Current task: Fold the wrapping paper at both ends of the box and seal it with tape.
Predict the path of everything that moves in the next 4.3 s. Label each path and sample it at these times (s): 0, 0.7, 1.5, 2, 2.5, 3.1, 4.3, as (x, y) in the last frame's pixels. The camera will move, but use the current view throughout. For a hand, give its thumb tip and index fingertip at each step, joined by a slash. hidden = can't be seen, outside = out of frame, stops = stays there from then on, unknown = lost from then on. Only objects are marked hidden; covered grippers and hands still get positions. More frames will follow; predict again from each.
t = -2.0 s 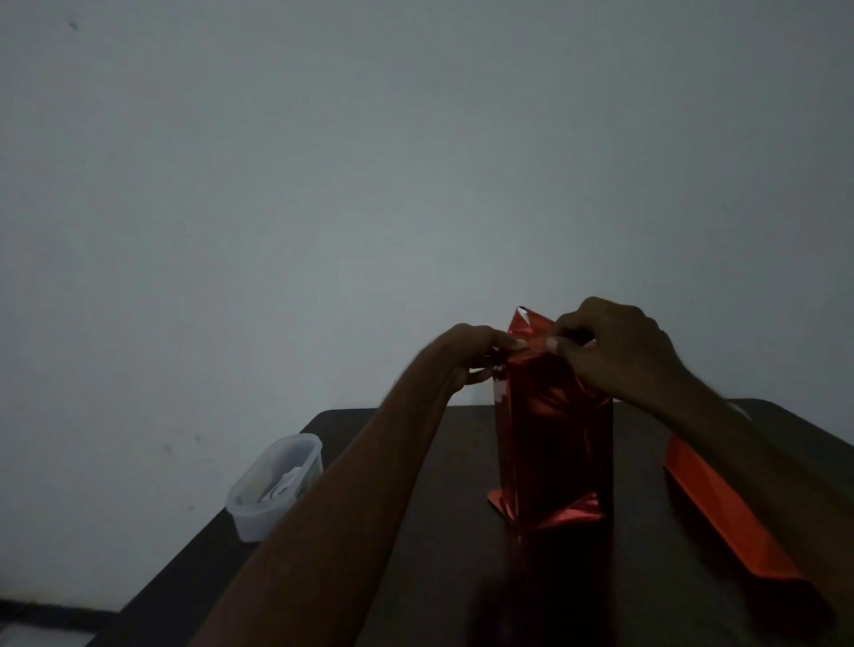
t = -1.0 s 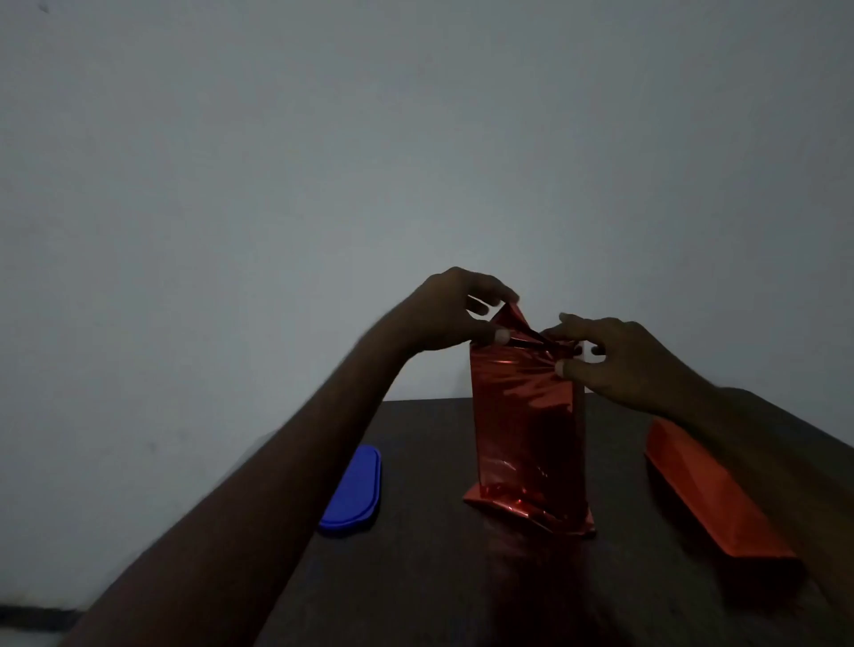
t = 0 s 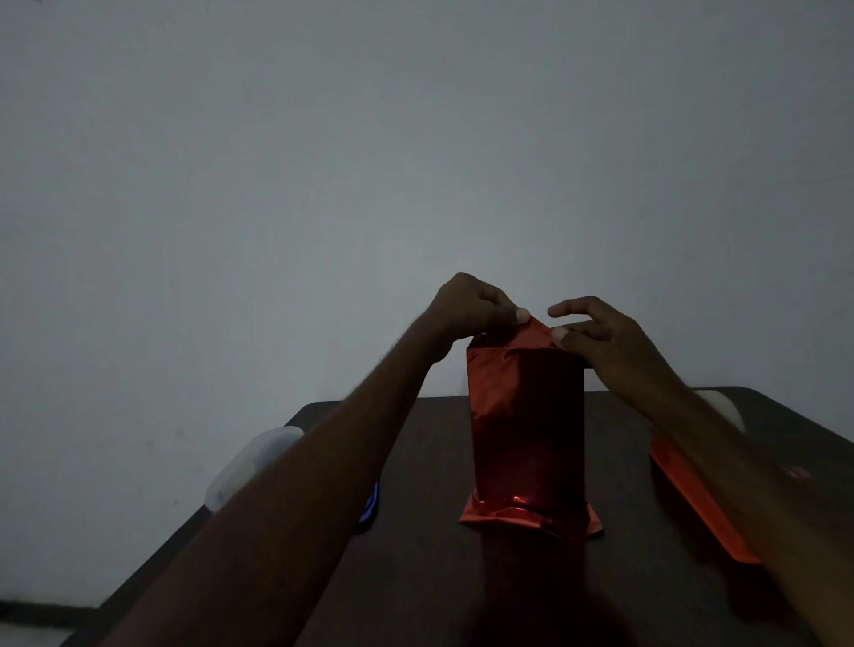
box wrapped in red foil paper: (527, 427) (529, 433) (530, 434) (540, 436) (564, 436) (562, 434) (569, 435)
piece of clear tape: hidden hidden hidden hidden hidden (797, 474) (674, 354)
left hand: (526, 318)/(515, 322) (518, 339)/(517, 328) (537, 364)/(514, 327) (555, 375)/(526, 326) (582, 372)/(547, 323) stops
right hand: (553, 329)/(547, 312) (563, 332)/(541, 333) (564, 332)/(539, 335) (679, 373)/(678, 379) (774, 450)/(786, 458) (801, 471)/(788, 485) (676, 347)/(675, 360)

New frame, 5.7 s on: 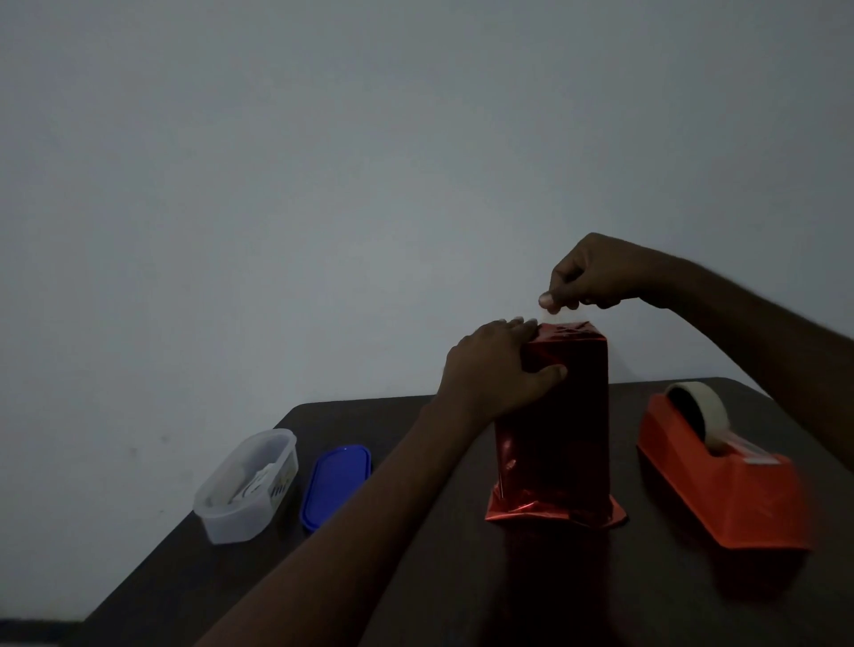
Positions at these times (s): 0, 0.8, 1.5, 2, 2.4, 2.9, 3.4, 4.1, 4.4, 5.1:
box wrapped in red foil paper: (555, 427) (553, 427) (551, 429) (550, 426) (550, 427) (550, 426) (549, 426) (550, 423) (546, 423) (483, 433)
piece of clear tape: (547, 310) (541, 322) (546, 330) hidden hidden hidden hidden hidden hidden hidden
left hand: (561, 362)/(534, 312) (561, 364)/(535, 319) (560, 366)/(535, 319) (548, 306)/(520, 334) (531, 335)/(525, 334) (531, 308)/(530, 328) (540, 325)/(517, 333) (492, 307)/(516, 336) (542, 415)/(504, 379) (509, 411)/(482, 374)
right hand: (539, 305)/(555, 312) (538, 323)/(550, 324) (548, 326)/(559, 339) (548, 327)/(559, 340) (550, 327)/(561, 340) (550, 325)/(560, 337) (559, 325)/(563, 339) (579, 314)/(573, 339) (586, 321)/(593, 318) (520, 432)/(511, 346)

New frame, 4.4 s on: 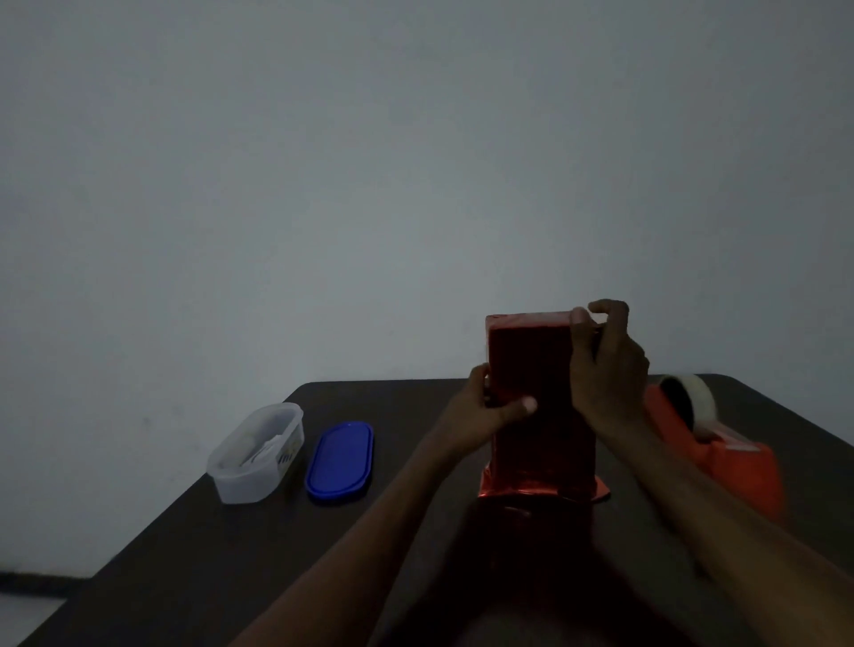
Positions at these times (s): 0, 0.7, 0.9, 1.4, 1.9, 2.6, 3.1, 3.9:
box wrapped in red foil paper: (540, 406) (480, 413) (487, 404) (520, 397) stops
left hand: (537, 398)/(503, 364) (506, 393)/(482, 358) (502, 345)/(505, 297) (560, 312)/(533, 299) (579, 291)/(558, 283) (511, 303)/(519, 283) (482, 300)/(487, 289) (493, 319)/(480, 304)
right hand: (583, 310)/(591, 309) (515, 414)/(511, 333) (510, 414)/(519, 373) (526, 416)/(543, 362) (558, 379)/(560, 341) (556, 377)/(558, 340) (559, 377)/(556, 340) (553, 377)/(550, 338)

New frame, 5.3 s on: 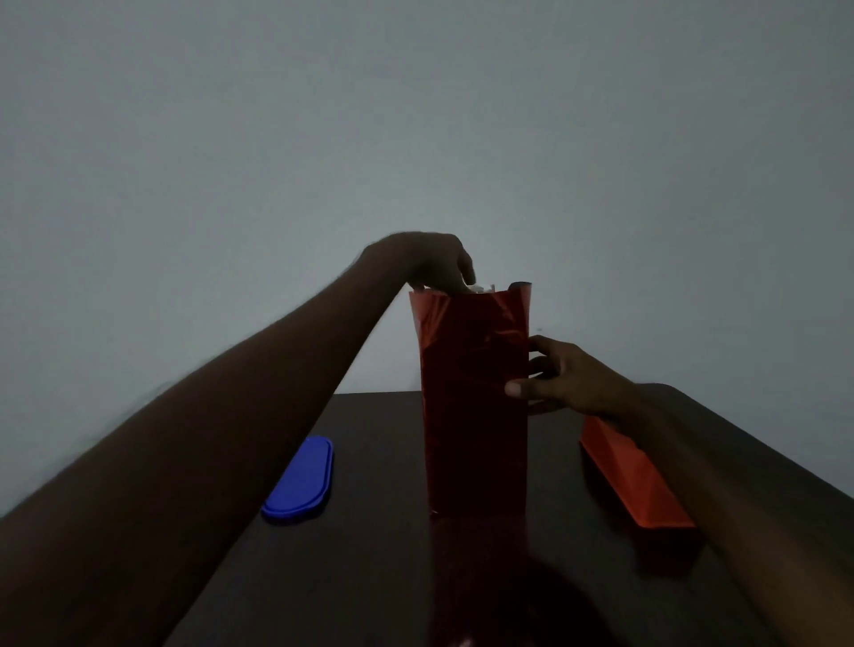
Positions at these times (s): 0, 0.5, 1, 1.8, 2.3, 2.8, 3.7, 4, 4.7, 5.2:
box wrapped in red foil paper: (474, 403) (474, 402) (475, 402) (475, 406) (477, 409) (473, 412) (474, 419) (473, 419) (485, 416) (500, 414)
left hand: (470, 297)/(469, 286) (481, 297)/(496, 284) (424, 255)/(438, 254) (439, 323)/(438, 329) (446, 328)/(443, 327) (445, 328)/(445, 328) (454, 331)/(445, 333) (459, 337)/(456, 332) (470, 338)/(468, 331) (483, 335)/(484, 328)
right hand: (506, 389)/(503, 350) (506, 389)/(503, 348) (507, 388)/(502, 350) (504, 388)/(499, 351) (492, 357)/(516, 300) (479, 325)/(487, 292) (482, 387)/(485, 363) (482, 390)/(489, 367) (595, 383)/(596, 390) (670, 437)/(700, 430)

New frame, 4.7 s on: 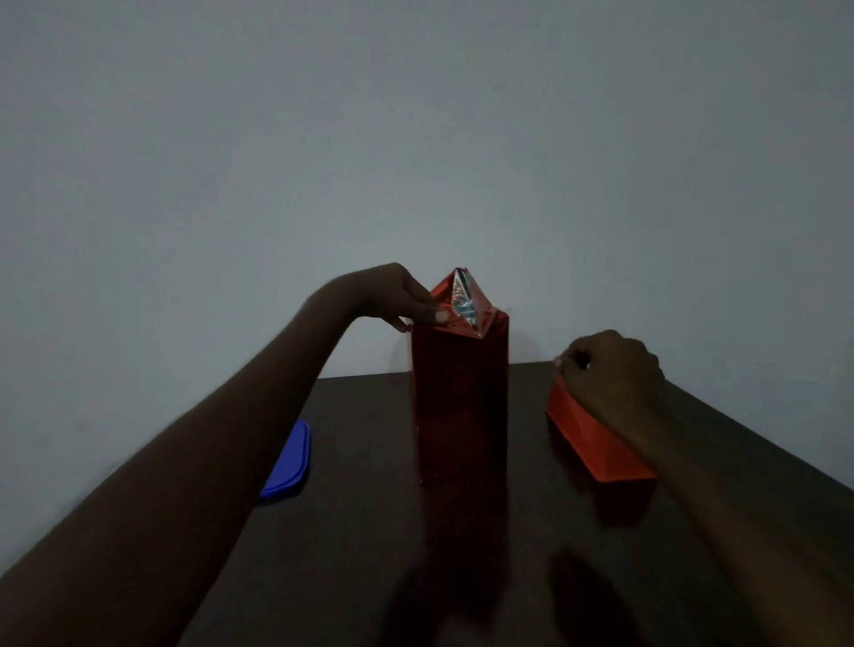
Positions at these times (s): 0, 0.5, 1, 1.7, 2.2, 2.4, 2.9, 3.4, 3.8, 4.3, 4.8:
piece of clear tape: hidden hidden hidden (643, 423) (638, 431) (636, 429) (507, 286) (462, 299) (460, 309) hidden hidden
left hand: (444, 316)/(442, 310) (457, 313)/(457, 306) (459, 313)/(459, 308) (462, 313)/(462, 306) (461, 313)/(460, 308) (456, 314)/(456, 309) (455, 314)/(458, 308) (456, 313)/(457, 310) (452, 314)/(459, 307) stops
right hand: (561, 354)/(562, 360) (629, 401)/(655, 393) (613, 403)/(636, 404) (632, 420)/(637, 430) (633, 432)/(635, 438) (630, 433)/(633, 436) (500, 277)/(513, 293) (463, 293)/(485, 286) (458, 302)/(478, 280) (474, 292)/(493, 273) (498, 283)/(506, 285)

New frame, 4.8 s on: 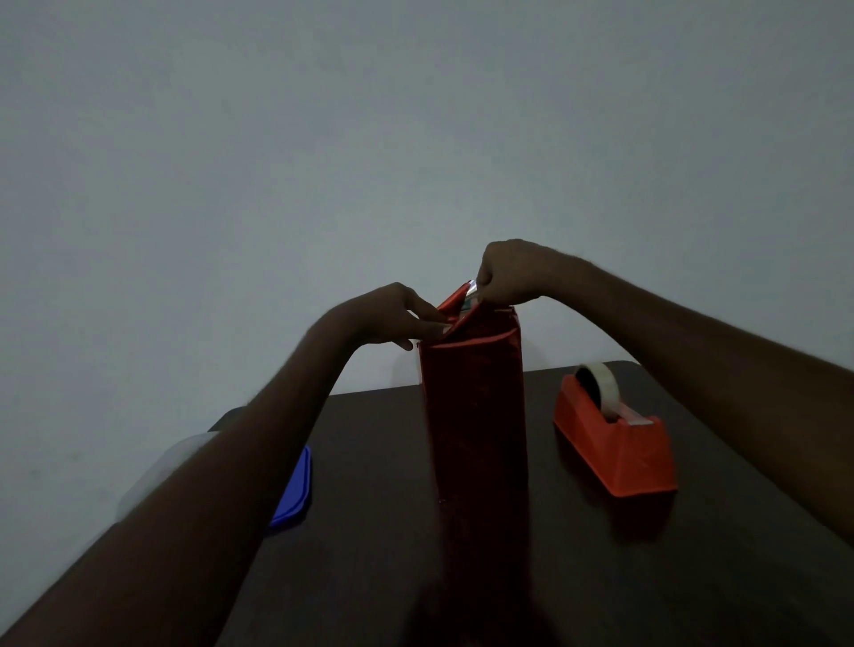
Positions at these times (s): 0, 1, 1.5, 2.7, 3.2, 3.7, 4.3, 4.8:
left hand: (445, 327)/(457, 316) (450, 327)/(455, 320) (454, 327)/(459, 323) (447, 314)/(450, 317) (457, 308)/(456, 289) (471, 320)/(465, 300) (425, 270)/(430, 263) (423, 322)/(432, 325)
right hand: (495, 293)/(504, 295) (484, 333)/(487, 341) (479, 330)/(489, 338) (466, 354)/(478, 323) (516, 341)/(511, 329) (522, 342)/(521, 333) (521, 338)/(516, 331) (527, 327)/(515, 333)

